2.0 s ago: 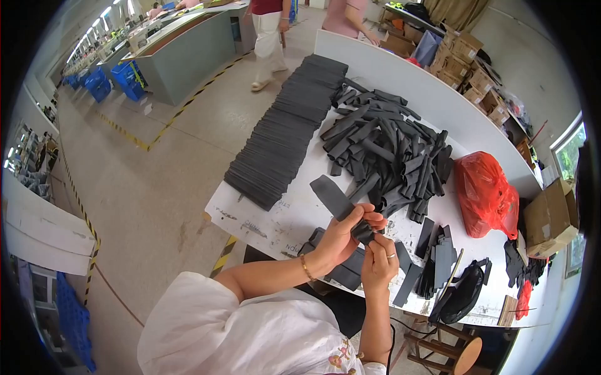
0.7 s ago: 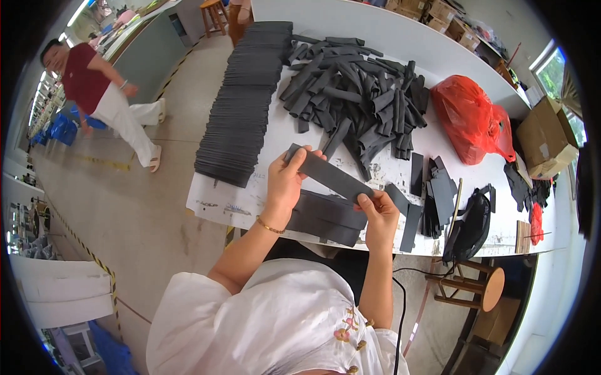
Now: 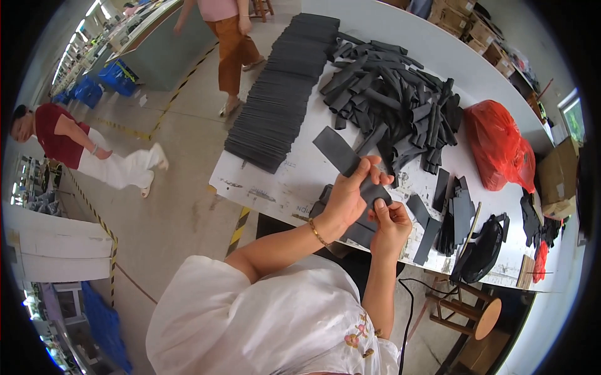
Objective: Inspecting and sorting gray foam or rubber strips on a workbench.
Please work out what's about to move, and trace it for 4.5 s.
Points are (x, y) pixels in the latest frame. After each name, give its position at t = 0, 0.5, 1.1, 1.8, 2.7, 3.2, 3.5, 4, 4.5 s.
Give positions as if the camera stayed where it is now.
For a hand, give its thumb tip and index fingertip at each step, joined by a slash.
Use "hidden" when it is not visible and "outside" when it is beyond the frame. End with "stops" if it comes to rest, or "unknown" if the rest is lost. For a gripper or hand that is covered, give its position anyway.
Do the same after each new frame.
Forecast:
dark gray fabric sleeve: (353, 169) (359, 172) (358, 208) (347, 209) hidden hidden hidden hidden hidden
dark gray fabric sleeve: (372, 141) (372, 141) (372, 141) (372, 141) (365, 147) (374, 148) (376, 149) (366, 149) (361, 148)
flat dark insert strip: (426, 241) (426, 241) (426, 241) (426, 235) (394, 201) (402, 199) (411, 206) (388, 201) hidden
left hand: (362, 160)/(376, 163) (365, 157)/(379, 159) (342, 184)/(340, 182) (355, 142)/(351, 143) (366, 144)/(366, 149) (376, 149)/(373, 150) (382, 157)/(379, 154) (392, 172)/(399, 176) (388, 169)/(397, 172)
right hand: (381, 200)/(383, 204) (390, 201)/(390, 203) (398, 215)/(400, 219) (422, 232)/(427, 234) (383, 212)/(399, 197) (396, 203)/(399, 195) (393, 197)/(399, 186) (376, 199)/(388, 188) (382, 205)/(388, 200)

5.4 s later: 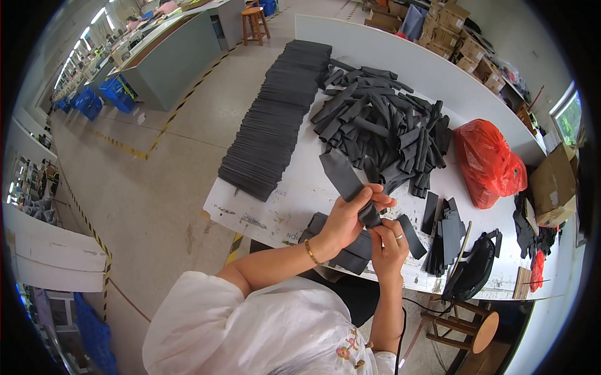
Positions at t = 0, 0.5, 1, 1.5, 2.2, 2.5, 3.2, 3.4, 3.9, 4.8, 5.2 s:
dark gray fabric sleeve: (350, 187) (347, 190) (348, 193) (348, 191) (351, 198) (345, 235) hidden hidden hidden hidden hidden
small stack of flat gray strips: (343, 248) (343, 248) (343, 248) (343, 248) (343, 248) (343, 248) (332, 240) (330, 239) (333, 243) (324, 252) (326, 253)
left hand: (366, 189)/(379, 188) (348, 160)/(355, 163) (352, 169)/(362, 173) (350, 168)/(361, 173) (339, 167)/(355, 168) (332, 218)/(331, 207) (337, 267)/(342, 262) (337, 266)/(343, 262) (338, 269)/(343, 265) (289, 247)/(296, 239) (316, 270)/(336, 236)
right hand: (372, 228)/(378, 229) (367, 236)/(372, 235) (366, 233)/(371, 233) (368, 228)/(374, 226) (388, 218)/(385, 218) (383, 246)/(381, 250) (347, 233)/(360, 210) (341, 234)/(353, 215) (343, 251)/(354, 232) (332, 272)/(340, 238) (324, 274)/(342, 240)

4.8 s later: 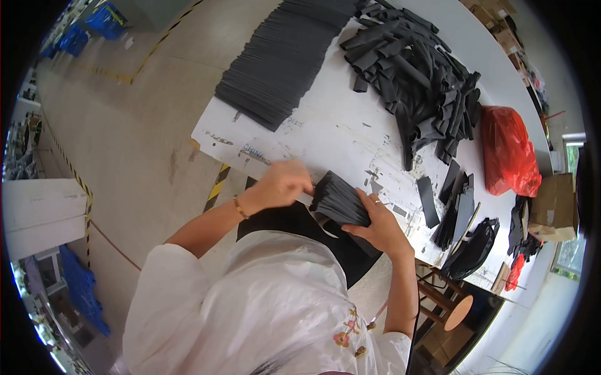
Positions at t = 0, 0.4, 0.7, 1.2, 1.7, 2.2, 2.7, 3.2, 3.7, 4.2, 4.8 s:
small stack of flat gray strips: (346, 206) (346, 208) (345, 211) (343, 212) (362, 184) (369, 188) (372, 184) (363, 185) (362, 179) (348, 133) (339, 108)
left hand: (299, 192)/(308, 182) (327, 223)/(356, 186) (320, 219)/(349, 189) (318, 216)/(346, 192) (337, 189)/(373, 157) (336, 187)/(374, 154) (333, 186)/(378, 156) (340, 188)/(376, 147) (345, 183)/(378, 148) (318, 28)/(325, 8) (309, 20)/outside
right hand: (346, 230)/(359, 189) (336, 229)/(361, 191) (335, 236)/(365, 189) (335, 233)/(364, 195) (346, 205)/(383, 164) (379, 148)/(394, 135) (428, 193)/(419, 165) (362, 176)/(388, 155) (354, 197)/(381, 168) (350, 163)/(375, 125) (341, 141)/(367, 101)

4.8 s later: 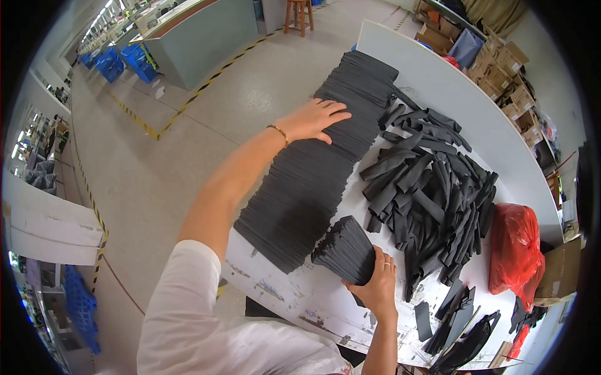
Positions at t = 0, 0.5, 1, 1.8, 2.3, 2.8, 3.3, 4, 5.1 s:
small stack of flat gray strips: (349, 254) (336, 188) (320, 144) (323, 142) (329, 150) hidden hidden hidden hidden
heap of curled gray sleeves: (432, 200) (432, 200) (432, 200) (432, 200) (432, 200) (424, 207) (410, 234) stops
flat dark insert strip: hidden hidden hidden hidden hidden hidden hidden (422, 309) (372, 338)
left hand: (329, 140)/(350, 115) (335, 128)/(344, 117) (339, 127)/(344, 118) (325, 123)/(342, 115) (314, 173)/(343, 127) (407, 186)/(404, 154) (390, 253)/(385, 227) (352, 230)/(350, 225) (358, 301)/(365, 297)
right hand: (347, 282)/(376, 247) (341, 217)/(363, 175) (332, 168)/(344, 129) (330, 163)/(342, 126) (340, 171)/(359, 139) (457, 230)/(470, 231) (431, 252)/(448, 238) (416, 323)/(424, 316) (364, 344)/(378, 343)

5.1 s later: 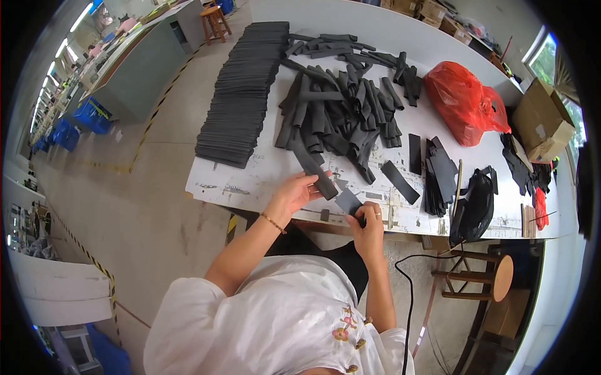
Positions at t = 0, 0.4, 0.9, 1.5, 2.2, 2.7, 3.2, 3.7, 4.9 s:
dark gray fabric sleeve: (313, 170) (309, 174) (311, 177) (304, 175) (303, 174) (297, 182) (283, 169) (289, 172) (282, 174)
left hand: (316, 172)/(324, 170) (313, 176)/(319, 173) (314, 179)/(323, 175) (313, 182)/(320, 171) (317, 183)/(317, 167) (309, 174)/(322, 177) (309, 175)/(319, 183) (306, 169)/(316, 176) (300, 174)/(316, 173)
right hand: (349, 217)/(361, 209) (339, 223)/(346, 206) (353, 212)/(352, 200) (352, 207)/(351, 194) (342, 205)/(343, 188) (318, 214)/(322, 203) (311, 207)/(314, 202) (325, 214)/(332, 201) (317, 206)/(317, 201)

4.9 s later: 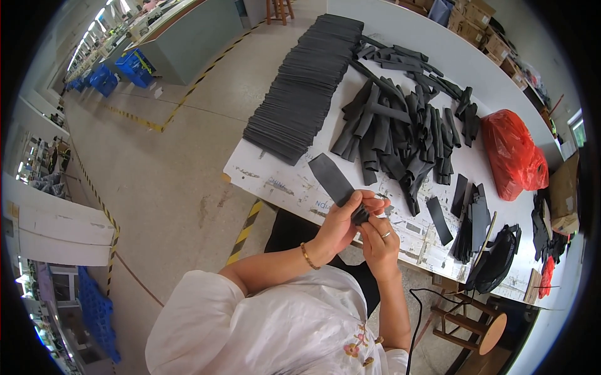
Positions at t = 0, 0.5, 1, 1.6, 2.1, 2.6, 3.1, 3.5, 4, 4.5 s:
dark gray fabric sleeve: (339, 188) (337, 188) (345, 189) (368, 222) stops
dark gray fabric sleeve: hidden hidden hidden (346, 137) (350, 131) (348, 134) (346, 157) (348, 166) (354, 171) (355, 173)
flat dark insert strip: (439, 220) (439, 220) (439, 220) (439, 220) (435, 217) (422, 225) (385, 220) (380, 224) (381, 226) (401, 232)
left hand: (355, 192)/(371, 195) (354, 191)/(370, 194) (350, 182)/(368, 183) (343, 171)/(343, 167) (360, 149)/(353, 150) (353, 135)/(345, 138) (345, 159)/(348, 159) (355, 168)/(358, 166) (360, 176)/(360, 169) (370, 192)/(364, 170)
right hand: (362, 228)/(365, 224) (359, 225)/(362, 220) (379, 211)/(373, 208) (397, 226)/(404, 224) (433, 229)/(435, 227) (411, 229)/(423, 234) (377, 227)/(390, 215) (371, 232)/(385, 217) (372, 231)/(380, 217) (383, 220)/(389, 211)

